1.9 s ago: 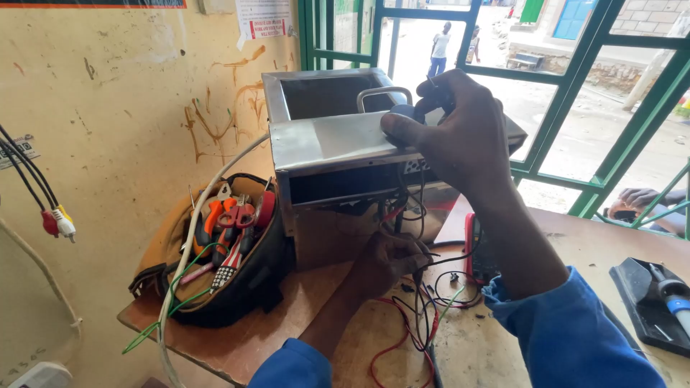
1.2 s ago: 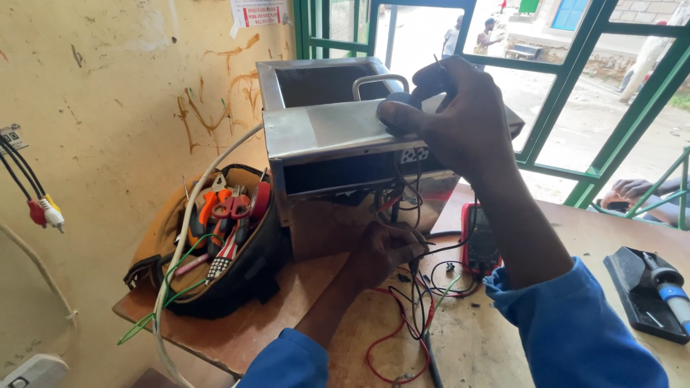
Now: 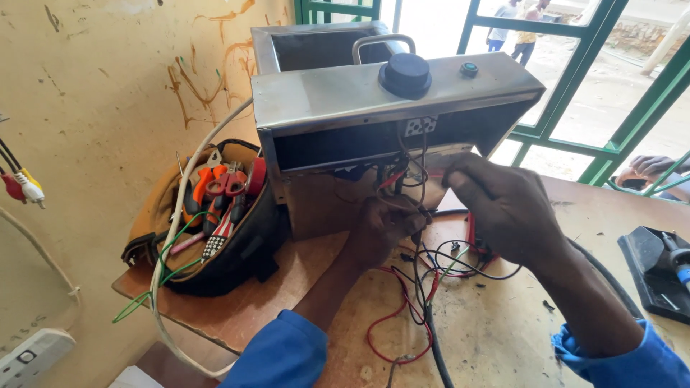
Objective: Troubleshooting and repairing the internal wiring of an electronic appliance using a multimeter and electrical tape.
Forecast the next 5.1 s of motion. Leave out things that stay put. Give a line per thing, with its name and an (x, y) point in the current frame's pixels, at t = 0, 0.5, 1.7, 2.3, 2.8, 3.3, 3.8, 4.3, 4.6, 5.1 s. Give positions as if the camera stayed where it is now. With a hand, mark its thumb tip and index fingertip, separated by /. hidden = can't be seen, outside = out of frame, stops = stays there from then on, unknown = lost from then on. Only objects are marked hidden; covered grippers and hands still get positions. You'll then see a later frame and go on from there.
right hand: (458, 174)/(444, 183) (431, 204)/(444, 218) (429, 200)/(451, 228) (429, 209)/(456, 229) (425, 203)/(450, 231) stops

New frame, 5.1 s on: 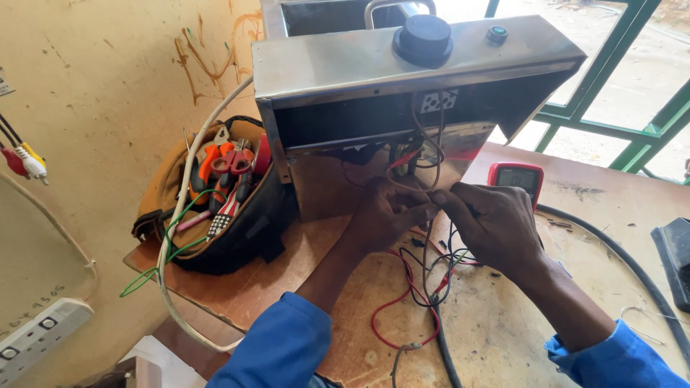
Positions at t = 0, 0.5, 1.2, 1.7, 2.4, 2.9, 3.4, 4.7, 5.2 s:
black multimeter probe: hidden hidden hidden (446, 198) (437, 206) (432, 213) (434, 213) hidden hidden
left hand: (434, 208)/(436, 213) (434, 206)/(435, 206) (439, 219)/(440, 217) (442, 224)/(445, 224) (425, 210)/(426, 202) (425, 215)/(425, 220) (429, 220)/(425, 225) (422, 219)/(418, 221) (422, 222)/(422, 229)
right hand: (436, 186)/(464, 221) (429, 196)/(455, 226) (445, 186)/(454, 214) (444, 175)/(443, 209) (443, 184)/(438, 223) (438, 192)/(439, 215) (437, 195)/(436, 219) (428, 214)/(426, 224) (428, 215)/(434, 230)

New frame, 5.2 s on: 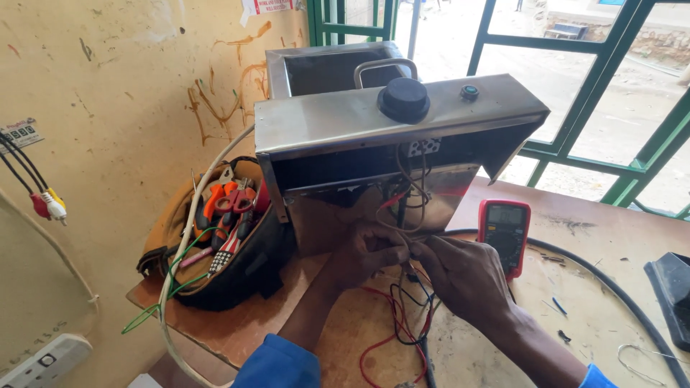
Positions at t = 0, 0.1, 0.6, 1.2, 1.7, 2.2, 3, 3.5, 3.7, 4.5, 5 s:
black multimeter probe: hidden hidden hidden (418, 253) (423, 247) (422, 253) (464, 118) (444, 80) (445, 79) (425, 225) (409, 238)
left hand: (411, 254)/(412, 261) (410, 253)/(410, 260) (409, 253)/(411, 261) (410, 254)/(405, 254) (413, 254)/(410, 254) (408, 258)/(408, 260) (407, 259)/(406, 260) (408, 256)/(406, 258) (408, 257)/(406, 257) (402, 250)/(400, 254) (402, 247)/(398, 252)
right hand: (417, 247)/(424, 261) (416, 246)/(419, 259) (416, 244)/(415, 256) (420, 235)/(425, 276) (423, 229)/(431, 271) (419, 241)/(426, 272) (424, 113)/(431, 109) (386, 97)/(406, 90) (381, 95)/(416, 93) (433, 214)/(448, 249) (407, 246)/(419, 247)

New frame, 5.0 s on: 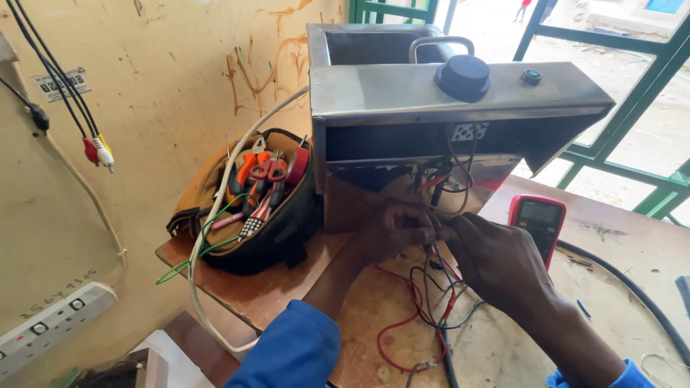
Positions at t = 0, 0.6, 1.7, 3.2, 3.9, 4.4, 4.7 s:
black multimeter probe: (450, 226) (454, 226) (449, 227) (466, 242) (456, 235) stops
right hand: (448, 234)/(459, 237) (452, 228)/(462, 240) (446, 227)/(438, 219) (435, 237)/(452, 232) (446, 240)/(458, 253) (448, 237)/(435, 219) (441, 239)/(456, 255)

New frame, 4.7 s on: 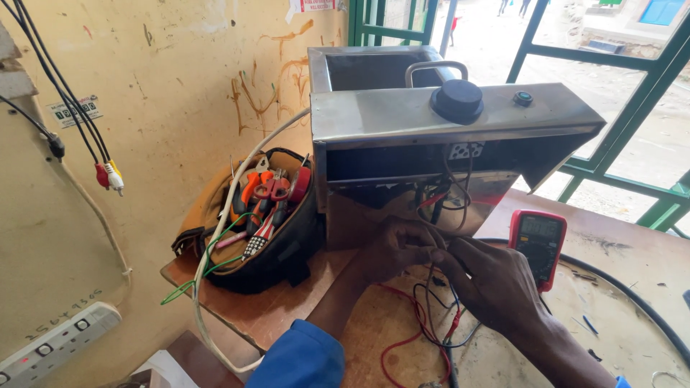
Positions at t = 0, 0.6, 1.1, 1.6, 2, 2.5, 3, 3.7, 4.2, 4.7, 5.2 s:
black multimeter probe: (453, 251) (535, 179) (497, 85) (501, 94) (504, 101) (458, 248) (459, 241) (448, 243) (450, 243) hidden hidden
right hand: (438, 254)/(454, 270) (495, 160)/(510, 176) (440, 89)/(482, 105) (440, 96)/(459, 94) (453, 104)/(458, 79) (440, 258)/(456, 254) (434, 246)/(457, 242) (432, 245)/(441, 243) (435, 242)/(437, 238) stops

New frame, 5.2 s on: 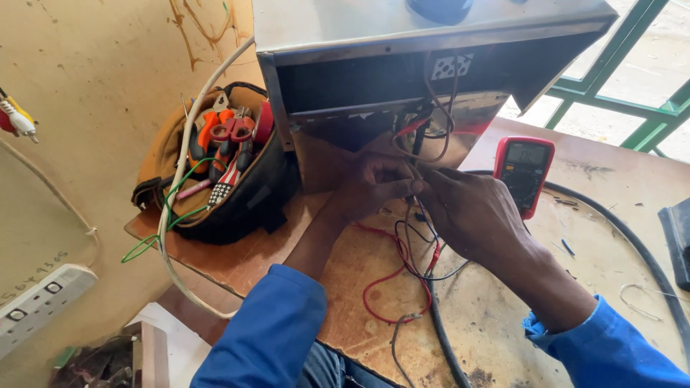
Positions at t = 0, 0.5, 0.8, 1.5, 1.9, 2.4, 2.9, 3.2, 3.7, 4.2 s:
black multimeter probe: hidden hidden hidden hidden hidden hidden (453, 192) (480, 174) (460, 151) (418, 147)
red multimeter probe: hidden hidden hidden hidden (378, 172) (385, 183) (380, 185) (376, 190) (370, 171) (367, 127)
brown appliance wires: (413, 163) (415, 164) (413, 164) (415, 163) (416, 164) (420, 171) (414, 174) (413, 175) (432, 140) (412, 106)
left hand: (421, 186)/(416, 192) (421, 184)/(416, 191) (422, 185)/(416, 191) (419, 185)/(415, 183) (419, 184)/(417, 177) (424, 192)/(426, 186) (414, 194)/(411, 183) (417, 193)/(413, 187) (434, 168)/(401, 116) (420, 112)/(409, 95)
right hand: (418, 182)/(417, 178) (415, 179)/(423, 189) (419, 183)/(423, 188) (427, 177)/(423, 177) (431, 172)/(439, 193) (442, 171)/(446, 203) (432, 184)/(435, 200) (445, 168)/(453, 162) (432, 140)/(426, 134) (392, 134)/(398, 122)

